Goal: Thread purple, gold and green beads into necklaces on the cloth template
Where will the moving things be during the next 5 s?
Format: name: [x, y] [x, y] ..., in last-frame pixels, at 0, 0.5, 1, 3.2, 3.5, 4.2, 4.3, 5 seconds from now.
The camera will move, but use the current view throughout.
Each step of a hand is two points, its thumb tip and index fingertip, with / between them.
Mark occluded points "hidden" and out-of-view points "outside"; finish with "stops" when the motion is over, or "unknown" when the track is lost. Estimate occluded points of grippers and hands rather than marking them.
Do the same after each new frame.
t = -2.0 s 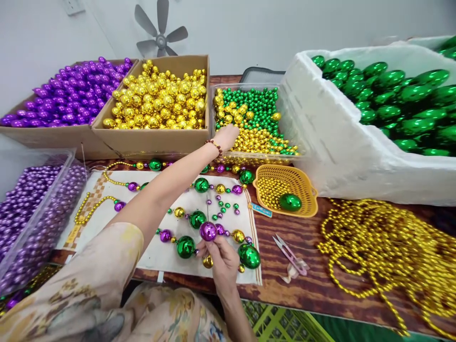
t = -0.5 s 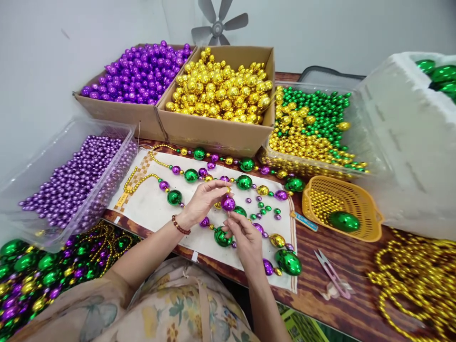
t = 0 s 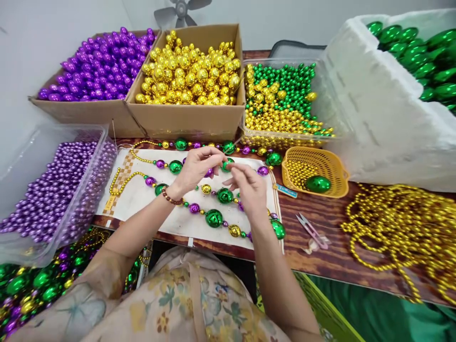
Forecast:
purple, gold and green bead necklace: [225, 196] [225, 196] [224, 195] [213, 217] stops
large green oval bead: [318, 184] [318, 184] hidden [348, 181] [275, 173] [179, 152] stops
purple oval bead: [209, 172] hidden hidden hidden hidden [198, 186] stops
long beading needle: [224, 165] [227, 163] [331, 106] hidden hidden [208, 184] [206, 185] [202, 186]
left hand: [227, 156]/[225, 163] [224, 165]/[221, 172] [208, 173]/[208, 176] [344, 189]/[357, 171] [278, 182]/[279, 159] [171, 142]/[180, 143] stops
right hand: [226, 170]/[222, 170] [233, 151]/[231, 154] [304, 119]/[300, 131] unknown

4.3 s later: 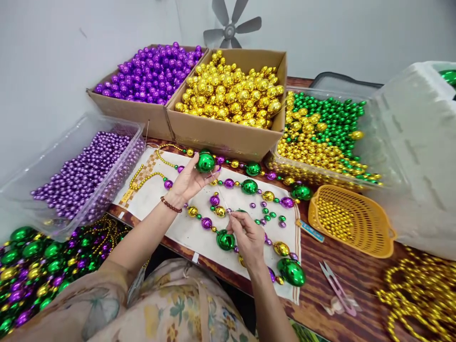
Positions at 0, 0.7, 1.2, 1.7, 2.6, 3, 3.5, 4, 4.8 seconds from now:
large green oval bead: [206, 162] [204, 164] [214, 177] [230, 195] [259, 216] [244, 204] [224, 204] [226, 203] [242, 204]
long beading needle: [227, 204] [222, 204] [219, 196] [230, 209] [232, 192] [233, 186] [215, 188] [219, 187] [237, 216]
left hand: [200, 152]/[208, 156] [198, 153]/[206, 157] [214, 175]/[216, 166] [232, 199]/[232, 182] [257, 207]/[258, 207] [236, 179]/[240, 178] [203, 166]/[207, 167] [216, 172]/[219, 175] [252, 119]/[245, 115]
right hand: [231, 217]/[228, 217] [226, 217]/[222, 217] [223, 207]/[219, 208] [229, 209]/[226, 211] [251, 227]/[248, 232] [243, 218]/[239, 222] [231, 218]/[228, 221] [230, 214]/[228, 219] [240, 216]/[238, 221]

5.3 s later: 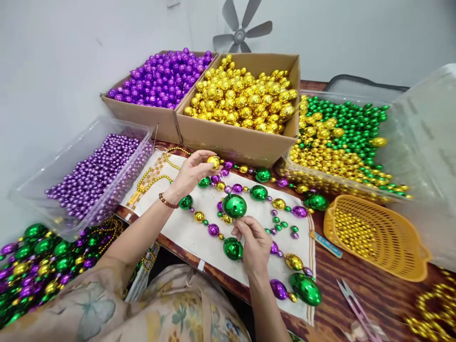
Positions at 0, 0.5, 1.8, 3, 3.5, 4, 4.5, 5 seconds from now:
purple, gold and green bead necklace: [233, 246] [233, 246] [233, 246] [246, 227] [247, 227] [247, 226] [248, 228] [224, 222]
large green oval bead: [234, 206] [229, 208] [219, 197] [206, 194] [207, 196] [207, 193] [213, 192] [200, 194]
gold oval bead: [213, 163] [209, 164] [212, 174] hidden hidden hidden [211, 178] [187, 184]
long beading needle: [229, 193] [221, 192] [216, 204] [261, 171] [267, 166] [273, 161] [295, 124] [229, 119]
left hand: [215, 164]/[215, 155] [204, 159]/[208, 160] [207, 168]/[213, 166] [240, 183]/[239, 188] [241, 186]/[239, 191] [238, 182]/[239, 186] [213, 177]/[212, 173] [198, 179]/[202, 173]
right hand: [237, 220]/[235, 224] [232, 220]/[231, 224] [220, 209]/[220, 214] [253, 166]/[250, 172] [252, 169]/[251, 173] [263, 166]/[258, 172] [277, 134]/[261, 138] [213, 136]/[207, 138]

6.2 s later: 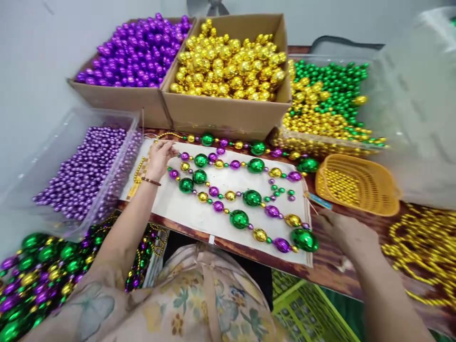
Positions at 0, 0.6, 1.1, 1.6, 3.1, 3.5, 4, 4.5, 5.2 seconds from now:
purple, gold and green bead necklace: [249, 199] [233, 193] [213, 190] [220, 191] [207, 184] [217, 189] [215, 189] [215, 194] [240, 194]
left hand: [173, 140]/[171, 144] [170, 147]/[170, 151] [168, 158]/[170, 162] [152, 163]/[153, 161] [124, 194]/[126, 198] [159, 159]/[160, 162] [171, 165]/[174, 165] [166, 168]/[166, 172] [167, 176]/[166, 176]
right hand: [311, 214]/[315, 220] [238, 171]/[235, 172] [173, 156]/[173, 161] [173, 140]/[173, 145] [183, 150]/[182, 155] [166, 145]/[166, 152] [158, 147]/[157, 153] [172, 163]/[166, 166] [272, 187]/[267, 181]

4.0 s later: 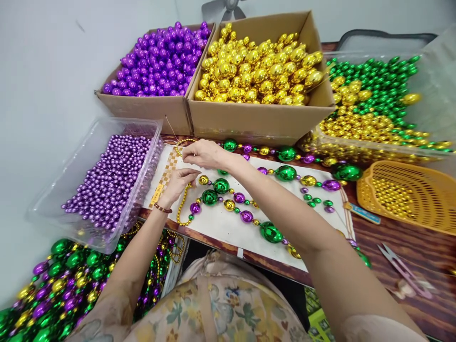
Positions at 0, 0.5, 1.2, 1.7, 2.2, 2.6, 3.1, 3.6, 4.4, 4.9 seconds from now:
purple, gold and green bead necklace: [249, 202] [246, 207] [273, 206] [274, 207] [257, 201] [249, 199] [247, 198] [248, 199] [254, 199] [273, 206]
pink thread snips: [404, 270] [404, 270] [404, 270] [358, 227] [312, 184] [197, 161] [192, 161] [192, 161] [235, 146] [430, 244]
left hand: [199, 175]/[201, 175] [193, 178]/[192, 182] [192, 185]/[190, 185] [192, 185]/[190, 186] [188, 185]/[188, 187] [188, 184]/[188, 188] [187, 184]/[189, 187] [187, 184]/[188, 188] [188, 184]/[188, 188] [193, 180]/[193, 182]
right hand: [187, 157]/[186, 163] [198, 173]/[191, 175] [314, 201]/[305, 194] unknown

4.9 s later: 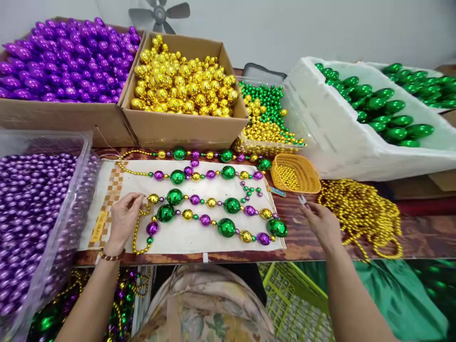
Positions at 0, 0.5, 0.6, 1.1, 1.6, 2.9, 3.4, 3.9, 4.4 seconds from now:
purple, gold and green bead necklace: [221, 204] [214, 206] [213, 206] [198, 218] [197, 223] [203, 205] [202, 205] [196, 216] [199, 216]
pink thread snips: [304, 203] [292, 218] [289, 222] stops
left hand: [142, 197]/[143, 199] [141, 188]/[141, 193] [142, 188]/[142, 193] [139, 190]/[139, 193] [139, 192]/[134, 191] [137, 190]/[131, 194] [141, 196]/[134, 197] [143, 194]/[140, 196] [140, 191]/[137, 191]
right hand: [302, 204]/[298, 208] [262, 195]/[256, 196] [220, 187]/[216, 188] [152, 184]/[152, 188] [148, 202]/[150, 207] [150, 196]/[148, 198] [149, 209]/[149, 214] [144, 188]/[141, 190] [145, 188]/[141, 190]

